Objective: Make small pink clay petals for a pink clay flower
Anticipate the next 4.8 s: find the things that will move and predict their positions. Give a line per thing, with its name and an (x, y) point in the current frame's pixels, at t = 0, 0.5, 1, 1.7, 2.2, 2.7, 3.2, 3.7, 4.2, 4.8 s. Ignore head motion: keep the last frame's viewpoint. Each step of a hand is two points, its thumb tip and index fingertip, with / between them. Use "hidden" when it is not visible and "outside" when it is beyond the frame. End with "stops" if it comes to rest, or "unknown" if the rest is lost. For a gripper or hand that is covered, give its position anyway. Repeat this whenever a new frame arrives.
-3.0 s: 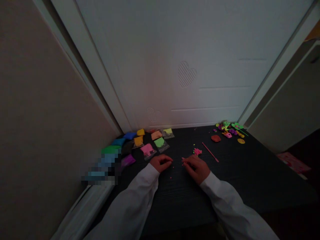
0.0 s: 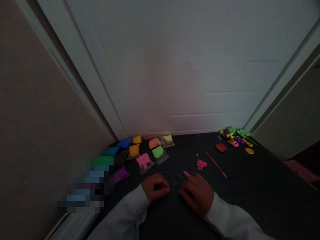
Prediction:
left hand: (169, 191)/(168, 191) (173, 196)/(172, 197) (173, 200)/(173, 199) (168, 204)/(170, 200) (169, 200)/(170, 196) (168, 201)/(170, 195) (164, 203)/(170, 195) (165, 204)/(171, 196) (168, 205)/(171, 195) (170, 207)/(171, 195)
right hand: (184, 194)/(183, 193) (182, 198)/(182, 197) (187, 190)/(187, 188) (194, 182)/(191, 178) stops

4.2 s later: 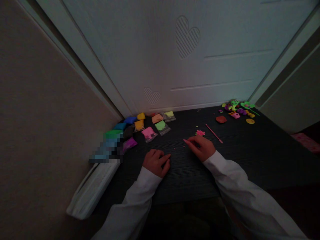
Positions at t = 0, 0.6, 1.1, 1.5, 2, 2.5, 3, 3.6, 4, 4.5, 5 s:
small pink clay piece: (170, 155) (171, 155) (169, 154) (170, 156) (170, 156) (167, 157) (168, 138) (172, 140) stops
left hand: (168, 161)/(171, 155) (170, 162)/(171, 155) (168, 163)/(169, 153) (168, 163)/(170, 156) (168, 163)/(171, 156) (166, 157)/(165, 156) (169, 139)/(167, 138) (172, 142)/(171, 140) stops
right hand: (189, 144)/(187, 142) (189, 144)/(187, 142) (189, 144)/(188, 142) (189, 145)/(188, 143) (186, 149)/(186, 147) (180, 148)/(180, 146) (178, 147)/(178, 144) (182, 142)/(179, 138) (177, 142)/(173, 139) stops

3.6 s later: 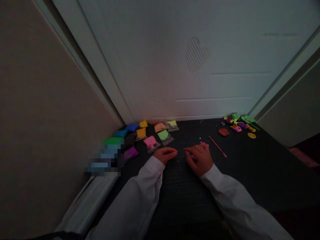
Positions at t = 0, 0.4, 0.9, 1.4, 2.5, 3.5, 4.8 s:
right hand: (188, 155)/(184, 150) (183, 155)/(179, 151) (184, 154)/(179, 152) (183, 155)/(179, 152) (181, 158)/(178, 155) (180, 157)/(177, 155) (180, 155)/(178, 154)

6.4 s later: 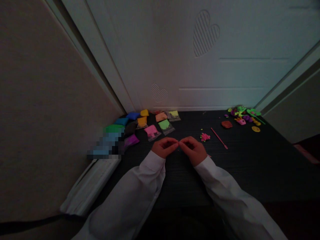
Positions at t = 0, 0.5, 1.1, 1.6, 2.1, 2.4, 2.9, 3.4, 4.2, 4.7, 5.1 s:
small pink clay piece: (179, 143) (179, 142) (181, 157) hidden hidden hidden hidden (178, 155) (178, 156) (178, 156) (180, 154)
left hand: (178, 146)/(177, 143) (177, 145)/(176, 144) (178, 157)/(178, 156) (178, 159)/(181, 158) (177, 157)/(180, 156) (177, 158)/(180, 156) (178, 158)/(179, 156) (174, 154)/(177, 153) (173, 151)/(177, 152) stops
right hand: (180, 144)/(179, 144) (181, 144)/(179, 144) (188, 161)/(182, 157) (186, 163)/(182, 160) (185, 155)/(183, 155) (185, 156)/(183, 155) (188, 160)/(183, 156) (185, 164)/(179, 155) (184, 164)/(178, 156) (185, 168)/(178, 156) (187, 163)/(180, 154)

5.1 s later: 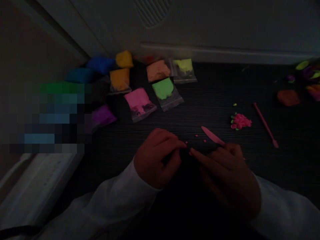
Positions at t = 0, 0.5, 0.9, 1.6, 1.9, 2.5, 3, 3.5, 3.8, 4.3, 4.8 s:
small pink clay piece: (190, 153) (190, 153) (191, 155) (189, 154) (188, 154) (189, 153) (200, 156) (198, 160) (191, 157) (184, 156) (183, 156)
left hand: (178, 150)/(187, 147) (183, 163)/(192, 160) (185, 164)/(192, 159) (180, 158)/(188, 155) (178, 156)/(186, 152) (177, 156)/(186, 147) (190, 164)/(195, 151) (187, 165)/(196, 163) (182, 161)/(191, 160) (176, 161)/(185, 156) (171, 151)/(181, 145)
right hand: (202, 172)/(190, 153) (199, 173)/(189, 153) (205, 169)/(193, 154) (199, 173)/(189, 156) (198, 174)/(189, 156) (201, 176)/(189, 156) (218, 172)/(201, 156) (211, 177)/(196, 157) (215, 166)/(200, 150) (216, 165)/(201, 149) (198, 163)/(188, 142)

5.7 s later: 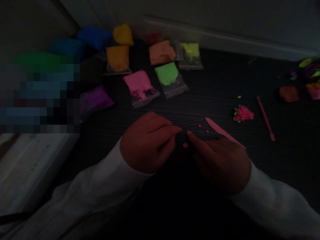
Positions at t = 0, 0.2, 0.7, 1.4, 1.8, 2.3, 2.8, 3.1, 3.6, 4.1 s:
small pink clay piece: (189, 133) (188, 133) (188, 133) (188, 134) (195, 128) (196, 139) (195, 147) (195, 152) (204, 183) (203, 185)
left hand: (175, 139)/(182, 131) (175, 139)/(182, 131) (176, 139)/(184, 133) (178, 139)/(184, 133) (178, 138)/(183, 133) (196, 150)/(192, 137) (195, 152)/(191, 140) (194, 152)/(192, 137) (188, 177)/(196, 189) (191, 177)/(188, 181)
right hand: (197, 153)/(188, 134) (197, 153)/(189, 135) (201, 154)/(191, 135) (199, 153)/(190, 132) (205, 151)/(197, 128) (216, 151)/(196, 137) (212, 165)/(192, 147) (215, 162)/(197, 136) (205, 172)/(197, 171) (206, 175)/(205, 177)

